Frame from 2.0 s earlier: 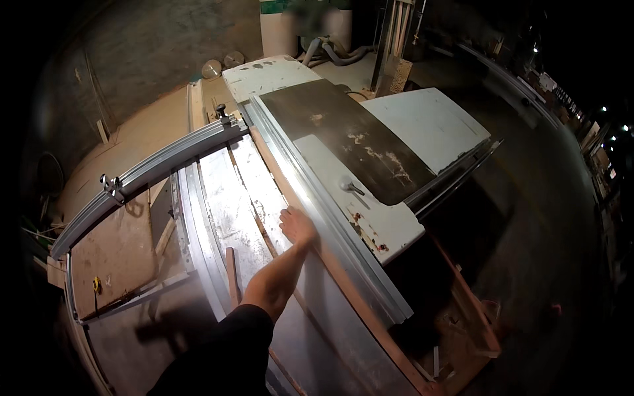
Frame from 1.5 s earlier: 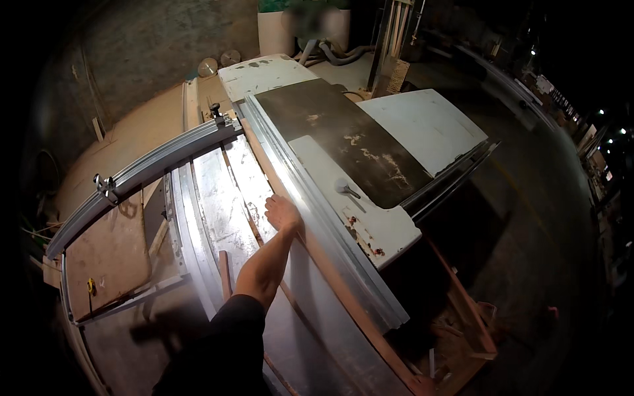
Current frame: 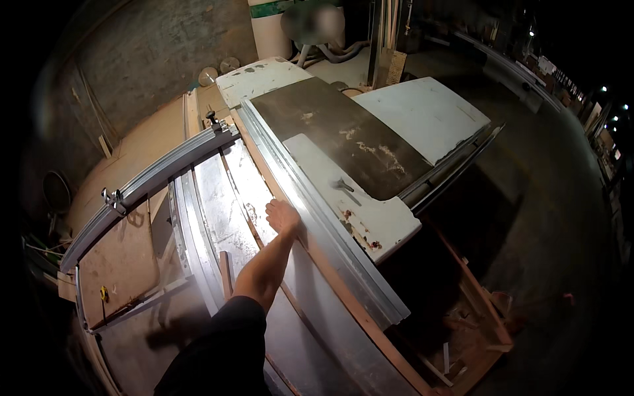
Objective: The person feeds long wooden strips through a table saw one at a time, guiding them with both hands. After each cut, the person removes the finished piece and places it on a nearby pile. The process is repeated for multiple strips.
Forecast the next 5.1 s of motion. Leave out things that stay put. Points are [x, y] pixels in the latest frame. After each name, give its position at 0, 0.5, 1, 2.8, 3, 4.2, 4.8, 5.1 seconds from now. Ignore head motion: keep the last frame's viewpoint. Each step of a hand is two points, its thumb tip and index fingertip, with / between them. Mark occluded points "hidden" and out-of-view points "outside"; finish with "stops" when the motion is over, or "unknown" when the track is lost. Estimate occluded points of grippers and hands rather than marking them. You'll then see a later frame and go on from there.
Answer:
long wooden strip: [311, 247] [314, 251] [308, 246] [305, 240] [307, 245] [320, 249] [305, 242] [301, 236]
left hand: [283, 203]/[277, 205] [290, 218]/[284, 216] [286, 212]/[280, 209] [280, 204]/[276, 204] [285, 211]/[279, 211] [299, 219]/[292, 218] [280, 212]/[274, 210] [283, 206]/[277, 205]
right hand: [429, 392]/[430, 395] [411, 373]/[417, 378] outside outside outside outside outside [429, 395]/[432, 395]

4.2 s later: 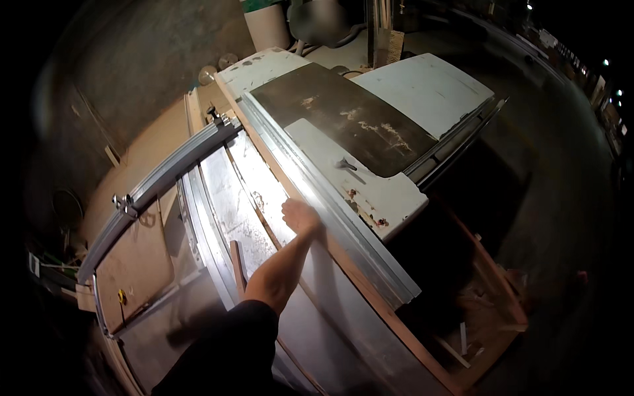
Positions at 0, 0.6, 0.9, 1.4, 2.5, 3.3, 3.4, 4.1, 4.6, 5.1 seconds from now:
long wooden strip: [322, 233] [306, 227] [302, 221] [307, 225] [291, 202] [275, 239] [291, 276] outside hidden outside
left hand: [299, 206]/[293, 205] [281, 201]/[275, 200] [284, 195]/[278, 194] [291, 198]/[284, 197] [275, 180]/[271, 179] [250, 183]/[277, 169] [225, 197]/[267, 187] unknown
right hand: [458, 390]/[463, 388] [456, 390]/[461, 389] [443, 376]/[446, 376] [419, 353]/[424, 354] [394, 314]/[394, 315] unknown

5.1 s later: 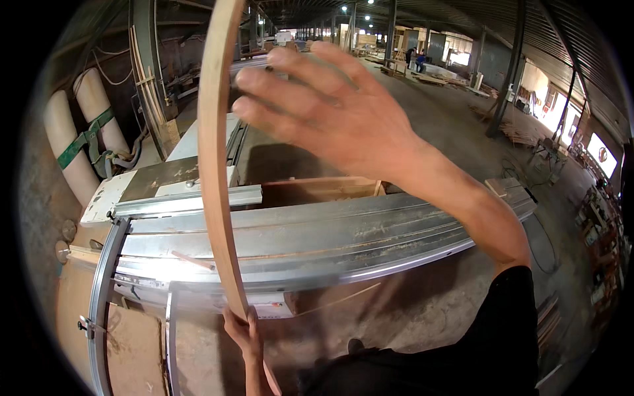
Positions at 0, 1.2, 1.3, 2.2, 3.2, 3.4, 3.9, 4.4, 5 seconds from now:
long wooden strip: [217, 208] [327, 171] [329, 171] [286, 206] [236, 217] [233, 220] [221, 219] [212, 218] [214, 217]
left hand: [249, 309]/[239, 306] [263, 259]/[248, 241] [244, 258]/[219, 233] [269, 196]/[267, 193] [182, 220]/[177, 225] [178, 220]/[175, 225] [175, 218]/[172, 222] [166, 220]/[164, 223] [173, 219]/[171, 223]
right hand: [297, 118]/[248, 105] [356, 146]/[356, 142] [369, 145]/[369, 141] [428, 182]/[426, 177] [371, 198]/[373, 199] [369, 206]/[375, 206] [361, 201]/[365, 202] [349, 202]/[351, 201] [335, 200]/[341, 202]

